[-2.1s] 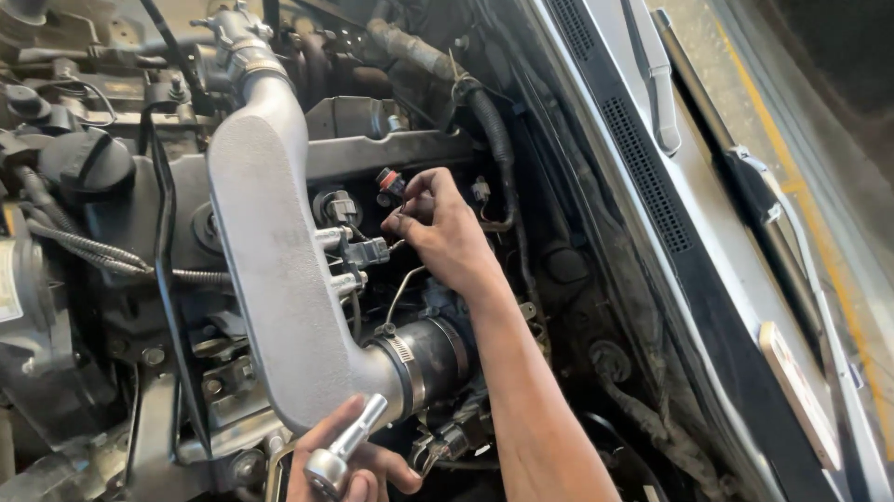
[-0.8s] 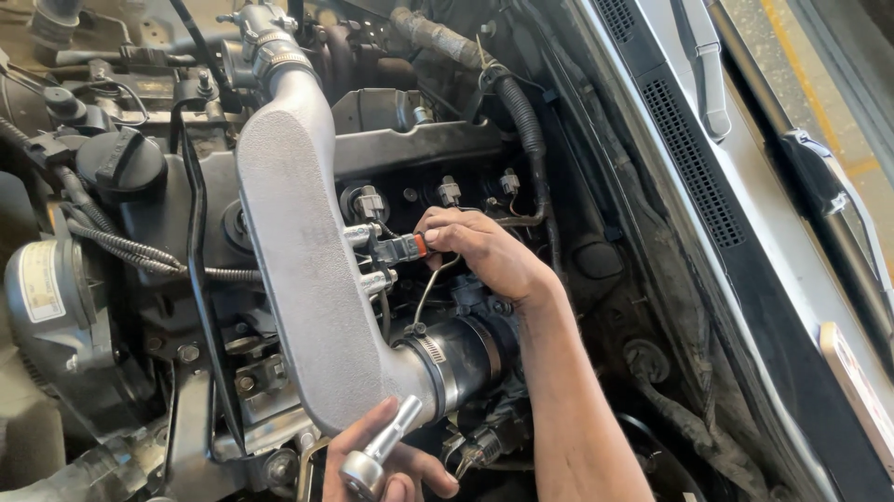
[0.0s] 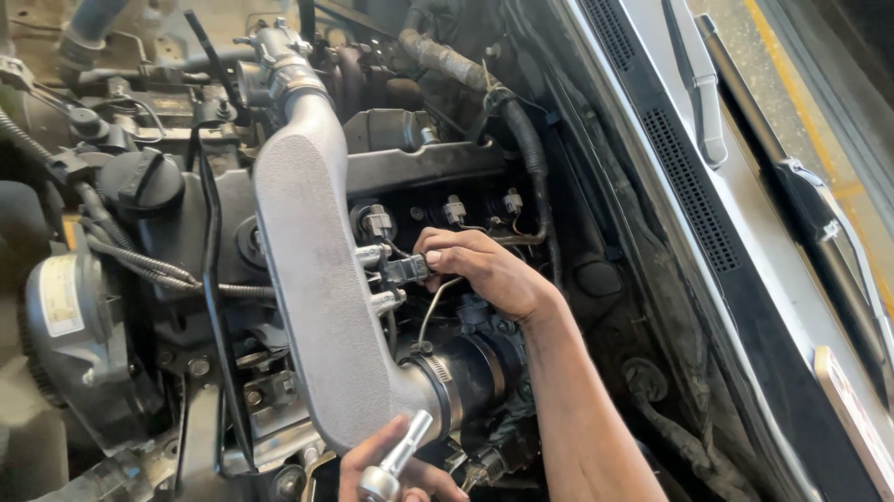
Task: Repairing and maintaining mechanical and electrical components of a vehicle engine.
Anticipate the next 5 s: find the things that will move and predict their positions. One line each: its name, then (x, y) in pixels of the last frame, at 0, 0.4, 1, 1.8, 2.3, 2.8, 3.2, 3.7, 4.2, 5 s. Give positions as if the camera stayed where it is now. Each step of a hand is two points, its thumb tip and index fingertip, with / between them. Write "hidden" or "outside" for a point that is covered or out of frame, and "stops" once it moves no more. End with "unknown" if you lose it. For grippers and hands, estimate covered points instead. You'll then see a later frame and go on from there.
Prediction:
chrome ratchet wrench with socket: (386, 474) (382, 474) (373, 479) (381, 478) (396, 471) (385, 462) (385, 466) (379, 458) (371, 456) (373, 451)
black electrical connector with orange seal: (423, 265) (419, 262) (416, 266) (422, 257) (388, 261) (399, 271) stops
thin black rubber vacuum hose: hidden hidden hidden hidden hidden hidden (486, 270) (492, 246) (498, 251) (500, 248)
left hand: (415, 473)/(395, 414) (410, 474)/(391, 419) (405, 480)/(388, 420) (411, 475)/(398, 417) (429, 470)/(409, 416) (415, 460)/(398, 405) (412, 469)/(403, 416) (403, 458)/(398, 402) (397, 466)/(392, 403) (394, 458)/(390, 394)
right hand: (428, 256)/(428, 283) (421, 253)/(425, 279) (426, 258)/(418, 274) (433, 248)/(414, 256) (406, 252)/(401, 265) (501, 184)/(486, 189) (496, 267)/(494, 282) (491, 266)/(493, 257) (499, 279)/(496, 282) (496, 295)/(524, 306)

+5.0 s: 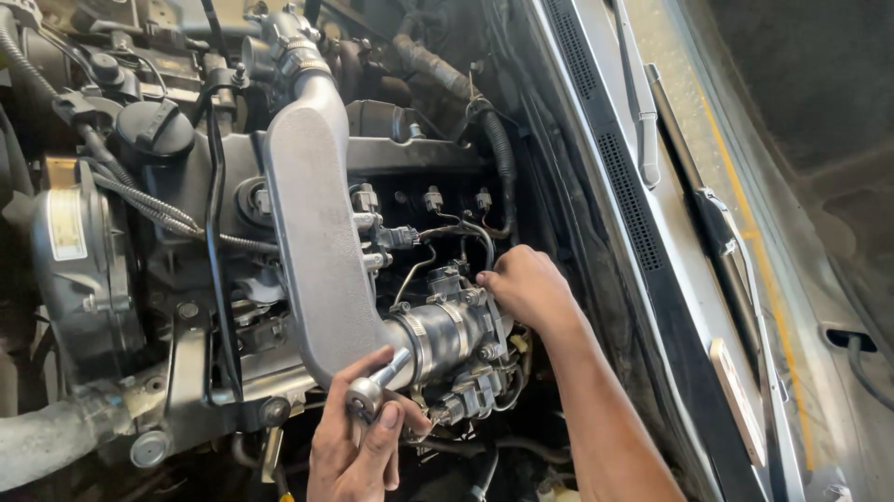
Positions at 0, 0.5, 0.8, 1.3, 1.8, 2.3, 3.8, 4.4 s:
chrome ratchet wrench with socket: (369, 393) (367, 390) (365, 396) (368, 393) (366, 396) (365, 395) (364, 425) (380, 434)
thin black rubber vacuum hose: (483, 237) (474, 242) (471, 246) (476, 238) (479, 248) (456, 246) (448, 236) (439, 242)
left hand: (389, 396)/(383, 350) (388, 396)/(385, 349) (385, 398)/(383, 352) (390, 400)/(383, 354) (391, 394)/(383, 353) (391, 391)/(383, 351) (394, 432)/(394, 413) (409, 440)/(406, 426)
right hand: (477, 277)/(499, 289) (477, 278)/(487, 284) (474, 280)/(481, 293) (474, 266)/(494, 260) (479, 258)/(468, 260) (479, 256)/(470, 261) (472, 248)/(466, 252) (467, 256)/(461, 254)

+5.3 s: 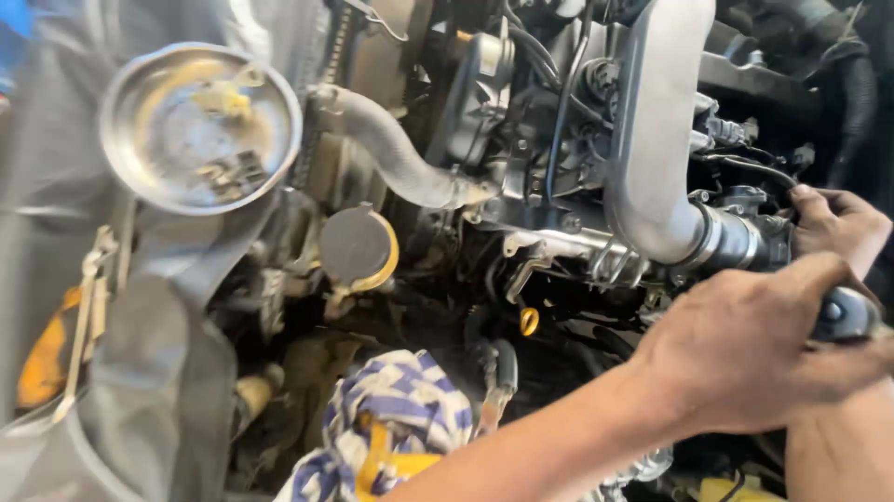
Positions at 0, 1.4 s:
thin black rubber vacuum hose: (754, 166) (802, 255)
left hand: (870, 346)/(823, 311) (482, 270)/(485, 231)
right hand: (798, 197)/(793, 205) outside

